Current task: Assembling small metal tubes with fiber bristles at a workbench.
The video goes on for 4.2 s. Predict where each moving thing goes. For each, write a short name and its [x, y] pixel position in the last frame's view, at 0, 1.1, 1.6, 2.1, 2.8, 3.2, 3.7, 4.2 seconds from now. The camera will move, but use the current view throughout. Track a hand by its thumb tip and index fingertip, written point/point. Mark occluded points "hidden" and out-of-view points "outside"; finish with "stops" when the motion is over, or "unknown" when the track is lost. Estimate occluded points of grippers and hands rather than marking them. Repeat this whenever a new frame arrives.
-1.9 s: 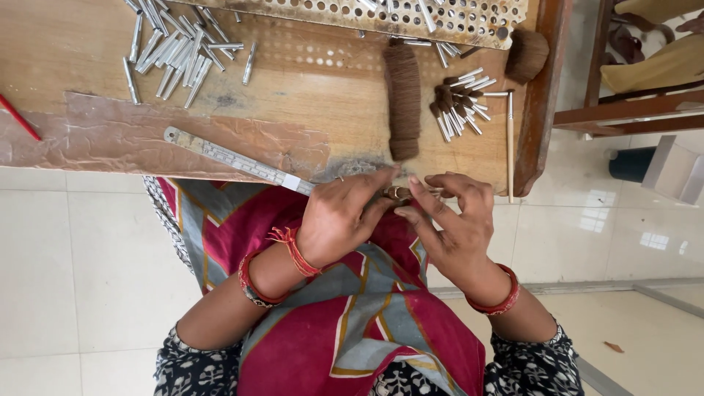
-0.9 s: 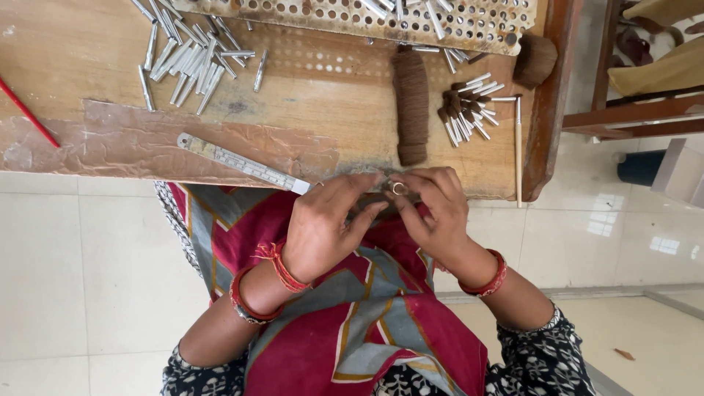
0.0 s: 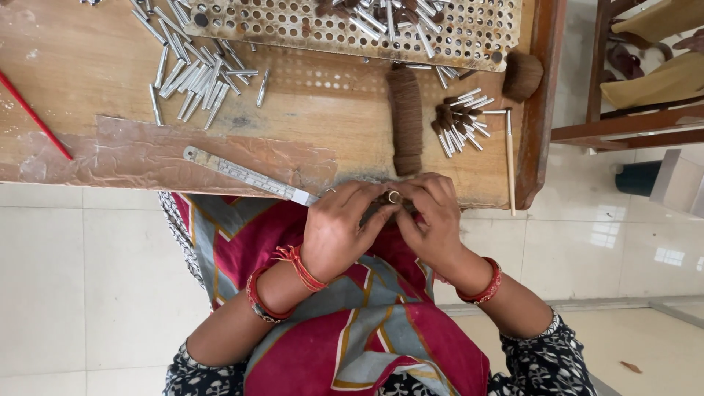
brown bristle tuft: [394, 198] hidden [397, 224] [398, 221] [384, 241] hidden hidden hidden
left hand: [390, 208]/[381, 190] [387, 216]/[375, 193] [386, 227]/[396, 228] [379, 225]/[381, 224] [380, 245]/[381, 248] [297, 163]/[296, 157] [195, 115]/[194, 112] [332, 204]/[332, 193]
right hand: [399, 206]/[394, 185] [410, 194]/[407, 187] [408, 227]/[405, 220] [426, 221]/[420, 213] [399, 246]/[390, 234] [403, 240]/[397, 229] [405, 241]/[401, 230] [403, 236]/[398, 226]

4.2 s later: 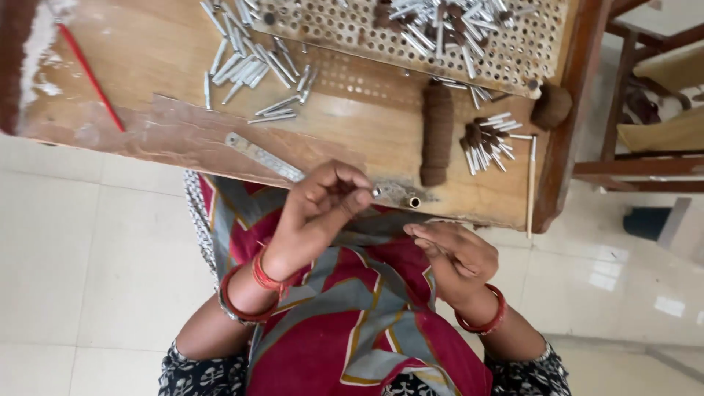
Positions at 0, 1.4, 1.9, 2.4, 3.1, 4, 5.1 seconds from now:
small silver metal tube: [372, 192] [405, 224] [407, 226] [406, 228] [406, 223] [383, 190] [397, 198]
thin wooden stick: [531, 186] [531, 186] [531, 186] [531, 186] [531, 186] [518, 170] [432, 226]
left hand: [363, 197]/[364, 188] [392, 216]/[388, 211] [393, 220]/[388, 213] [390, 221]/[389, 213] [390, 222]/[384, 214] [383, 194]/[385, 185] [399, 205]/[394, 195]
right hand: [422, 237]/[420, 227] [417, 236]/[414, 218] [409, 247]/[429, 198] [425, 241]/[425, 221] [401, 250]/[415, 216] [520, 169]/[538, 145] [427, 229]/[421, 213]

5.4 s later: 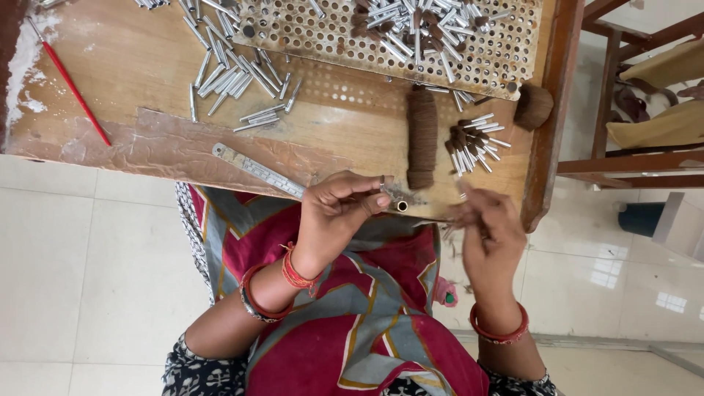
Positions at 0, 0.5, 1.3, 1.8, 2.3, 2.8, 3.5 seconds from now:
small silver metal tube: [384, 191] [407, 215] [409, 223] [395, 225] [351, 221] [342, 211] [471, 168]
thin wooden stick: [471, 215] [511, 180] stops
left hand: [382, 200]/[382, 180] [402, 226]/[400, 212] [407, 235]/[406, 222] [380, 247]/[384, 236] [308, 213]/[307, 195] [303, 214]/[309, 193] [363, 184]/[364, 169]
right hand: [472, 216]/[462, 188] [417, 219]/[419, 203] [417, 222]/[418, 219] [399, 236]/[400, 226] [359, 230]/[355, 217] [351, 224]/[344, 210] [470, 179]/[474, 165]

